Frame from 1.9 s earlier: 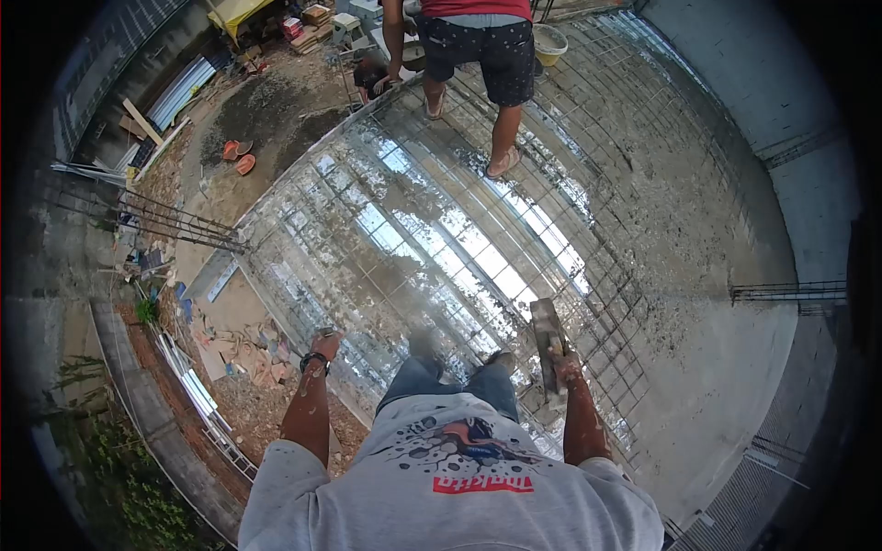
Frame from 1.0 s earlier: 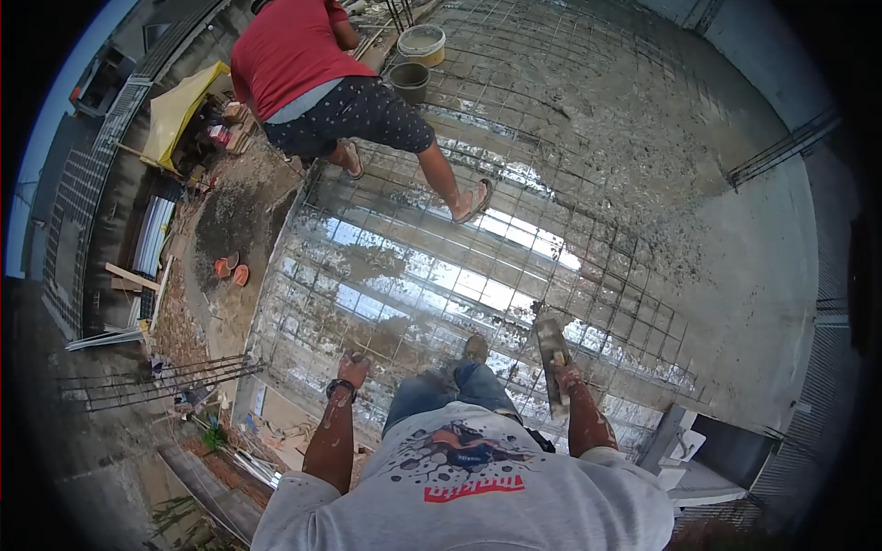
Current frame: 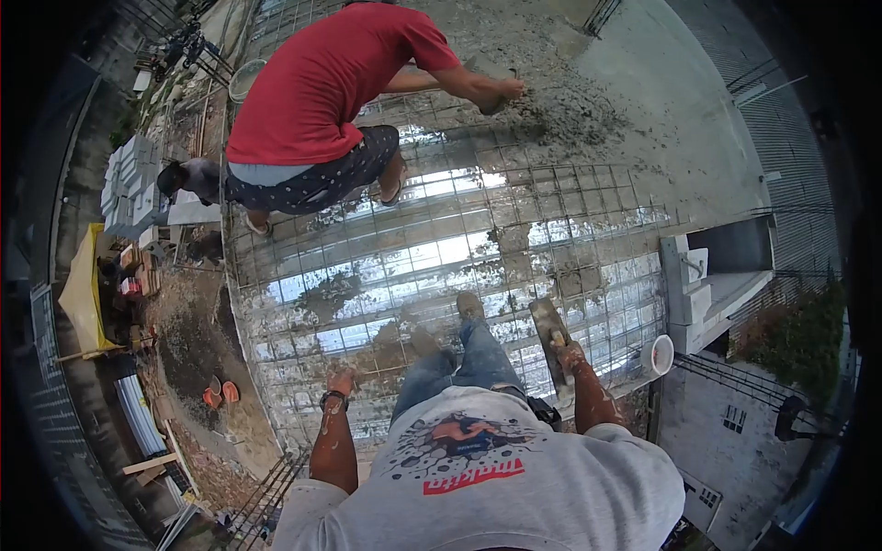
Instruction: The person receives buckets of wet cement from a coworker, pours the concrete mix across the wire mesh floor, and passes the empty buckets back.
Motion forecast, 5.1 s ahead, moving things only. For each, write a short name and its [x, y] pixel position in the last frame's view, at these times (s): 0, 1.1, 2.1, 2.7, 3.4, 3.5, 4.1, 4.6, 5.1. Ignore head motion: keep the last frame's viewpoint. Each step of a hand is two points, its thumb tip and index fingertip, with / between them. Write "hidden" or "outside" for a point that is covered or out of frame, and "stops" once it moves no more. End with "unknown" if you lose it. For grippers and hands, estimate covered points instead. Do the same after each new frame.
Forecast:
cement finishing trowel: [551, 342] [536, 317] [449, 313] [389, 320] [411, 295] [408, 304] [387, 329] [384, 347] [473, 369]
grey cement-coated bucket: hidden hidden [301, 324] [301, 324] [304, 335] [314, 342] [344, 347] stops
left hand: [350, 373]/[354, 368] [361, 376]/[364, 370] [387, 421]/[378, 421] [324, 390]/[327, 393] [315, 351]/[317, 351] [324, 360]/[326, 359] [346, 367]/[352, 370] [353, 389]/[344, 384] [396, 435]/[388, 430]
right hand: [550, 342]/[560, 348] [544, 318]/[553, 316] [478, 298]/[489, 289] [423, 316]/[435, 306] [429, 309]/[441, 311] [430, 315]/[442, 316] [414, 334]/[427, 332] [416, 349]/[425, 345] [486, 349]/[497, 341]

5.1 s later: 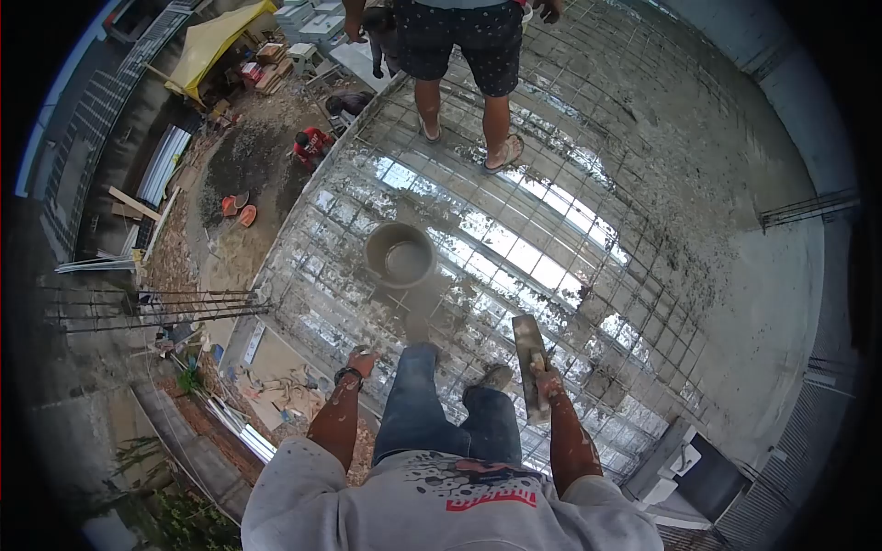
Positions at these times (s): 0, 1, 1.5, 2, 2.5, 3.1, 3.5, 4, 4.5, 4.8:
cement finishing trowel: [531, 366] [567, 518] [595, 455] [615, 411] [642, 387] [674, 354] [694, 330] hidden hidden hidden
grey cement-coated bucket: hidden hidden hidden hidden hidden [690, 165] [702, 180] [691, 191] [666, 212] [667, 205]
left hand: [377, 365]/[374, 355] [484, 324]/[473, 305] [467, 341]/[457, 321] [627, 300]/[619, 280] [618, 226]/[598, 223] [638, 268]/[623, 267] [675, 266]/[663, 259] [635, 254]/[620, 255] [606, 263]/[593, 263] [609, 294]/[595, 296]
right hand: [530, 365]/[539, 368] [538, 496]/[538, 500] [548, 456]/[543, 462] [590, 398]/[588, 403] [663, 158]/[662, 156] [711, 172]/[693, 167] [714, 187]/[703, 190] [678, 202]/[684, 202] [660, 233]/[658, 229] [662, 224]/[661, 219]

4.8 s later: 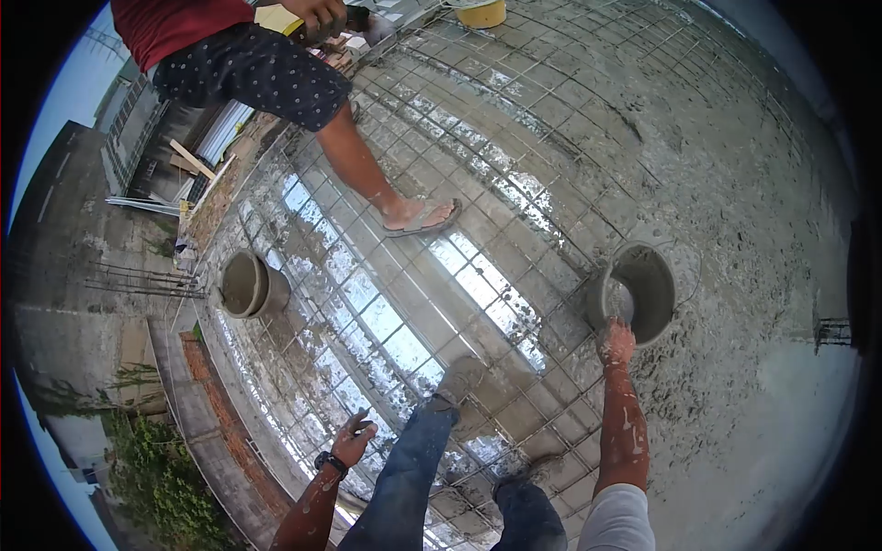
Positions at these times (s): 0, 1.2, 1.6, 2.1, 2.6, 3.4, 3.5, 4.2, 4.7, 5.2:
grey cement-coated bucket: [252, 284] [249, 301] [257, 286] [252, 260] [238, 245] [186, 213] [187, 218] [140, 224] [151, 230] hidden
grey cement-coated bucket: [633, 295] [198, 268] [233, 279] [231, 248] [217, 236] [166, 210] [166, 215] [120, 219] hidden hidden
left hand: [372, 428]/[366, 417] [219, 318]/[238, 314] [227, 301]/[241, 308] [223, 265]/[231, 283] [206, 249]/[214, 258] [160, 229]/[167, 232] [160, 233]/[167, 235] [120, 235]/[124, 250] [158, 256]/[163, 270] [154, 239]/[161, 247]
right hand: [608, 331]/[612, 321] [207, 306]/[203, 294] [233, 313]/[235, 296] [313, 293]/[326, 302] [222, 242]/[230, 255] [158, 215]/[163, 215] [160, 218]/[164, 220] [131, 230]/[138, 227] [203, 221]/[207, 218] [162, 236]/[170, 237]

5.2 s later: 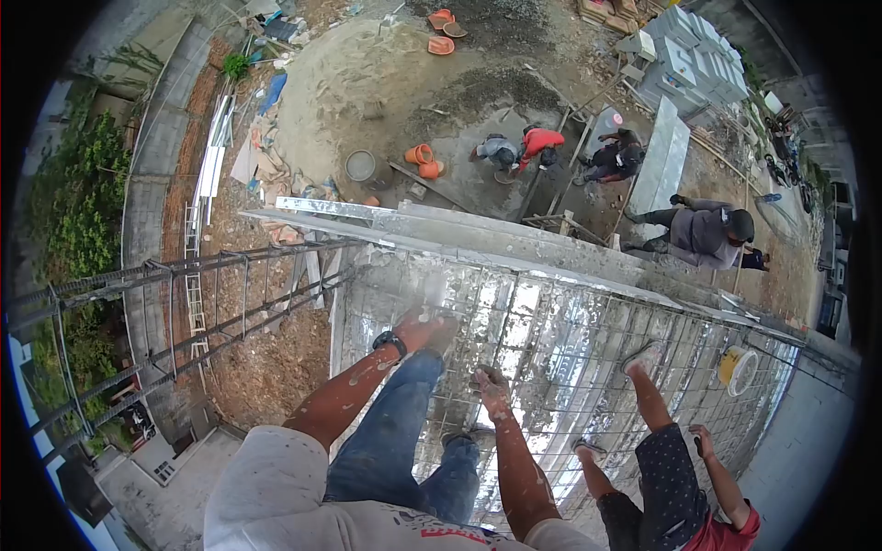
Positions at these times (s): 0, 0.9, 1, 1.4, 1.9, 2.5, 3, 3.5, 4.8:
grey bucket with brownish rim: hidden [540, 538] [540, 538] [540, 538] [546, 545] [513, 544] outside outside [522, 497]
left hand: [441, 322]/[420, 300] [513, 548]/[519, 529] [511, 549]/[520, 532] [529, 543]/[528, 531] [545, 543]/[539, 537] [527, 540]/[522, 538] outside outside [537, 526]/[535, 517]
right hand: [478, 372]/[479, 367] outside outside outside outside outside outside outside [612, 519]/[620, 514]

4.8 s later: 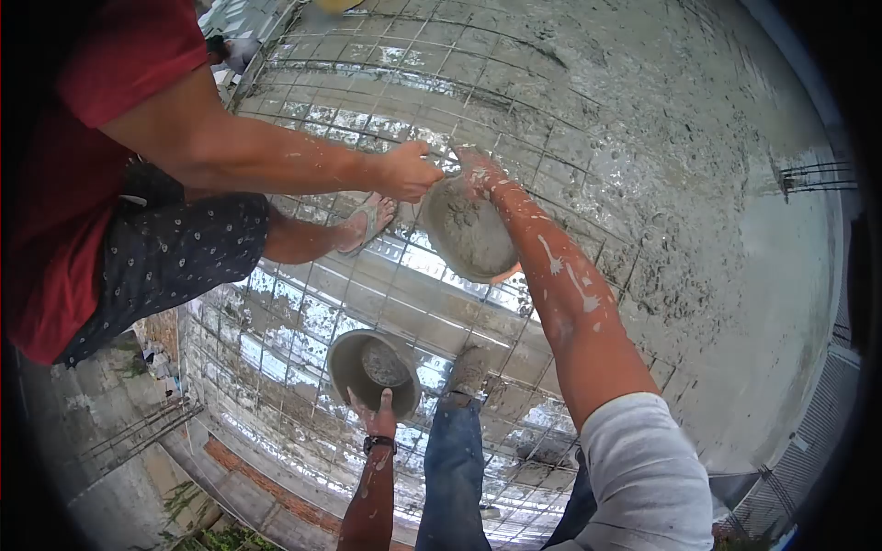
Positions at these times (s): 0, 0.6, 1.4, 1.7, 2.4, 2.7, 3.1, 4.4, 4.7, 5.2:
grey bucket with brownish rim: [373, 375] [387, 374] [387, 374] [387, 374] [387, 374] [387, 374] [387, 374] [389, 385] [428, 400] [425, 397]
cement-coated bucket with orange rim patch: [475, 227] [635, 386] [728, 459] [719, 435] [356, 382] [370, 378] [472, 419] [387, 389] [429, 404] [426, 403]
left hand: [387, 390]/[349, 388] [518, 384]/[530, 382] [725, 458]/[721, 438] [709, 429]/[697, 410] [330, 448]/[354, 432] [364, 431]/[371, 433] [535, 432]/[489, 427] [412, 423]/[418, 419] [451, 441]/[459, 436] [554, 403]/[565, 398]
right hand: [453, 178]/[459, 148] [724, 422]/[716, 427] [723, 472]/[714, 472] [713, 453]/[706, 448] [379, 430]/[371, 416] [458, 447]/[455, 426] [663, 385]/[660, 379] [585, 409]/[585, 403] [645, 392]/[646, 392] [626, 362]/[624, 361]

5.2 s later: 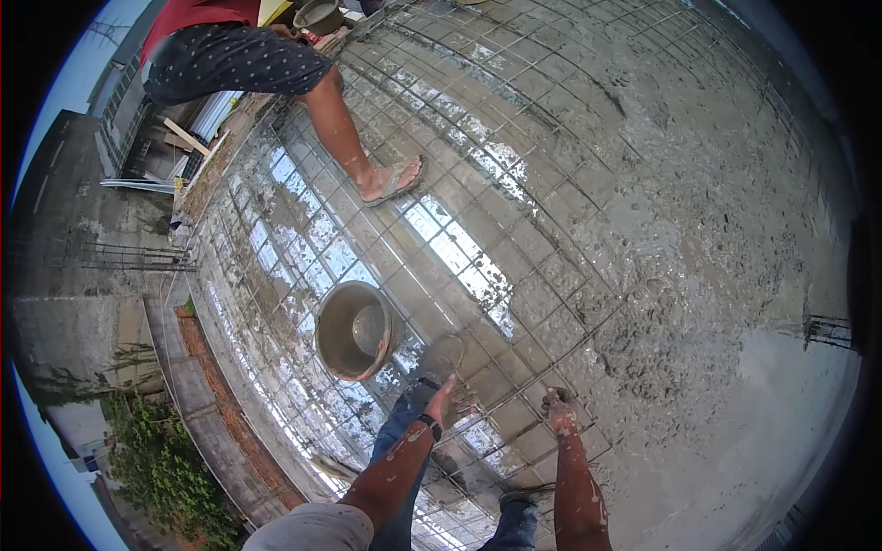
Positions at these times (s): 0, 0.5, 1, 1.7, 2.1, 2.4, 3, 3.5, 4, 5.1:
muddy faded orange bucket: [318, 17] [318, 17] [502, 257] [492, 425] [585, 505] outside [640, 512] [388, 340] [327, 332] hidden
bright orange bucket with yellow handle: hidden hidden hidden hidden hidden hidden hidden [388, 117] [388, 117] [648, 521]
left hand: [451, 376]/[468, 384] [446, 348]/[458, 351] [449, 351]/[462, 357] [468, 418]/[475, 423] [606, 470]/[604, 476] outside/[631, 536] [627, 484]/[619, 471] [286, 375]/[308, 359] [287, 357]/[289, 347] [577, 444]/[583, 447]
right hand: [549, 390]/[549, 391] [504, 223]/[509, 226] [497, 224]/[500, 194] [594, 538]/[597, 534] outside outside [631, 531]/[627, 531] [383, 412]/[383, 399] [496, 209]/[516, 179] outside

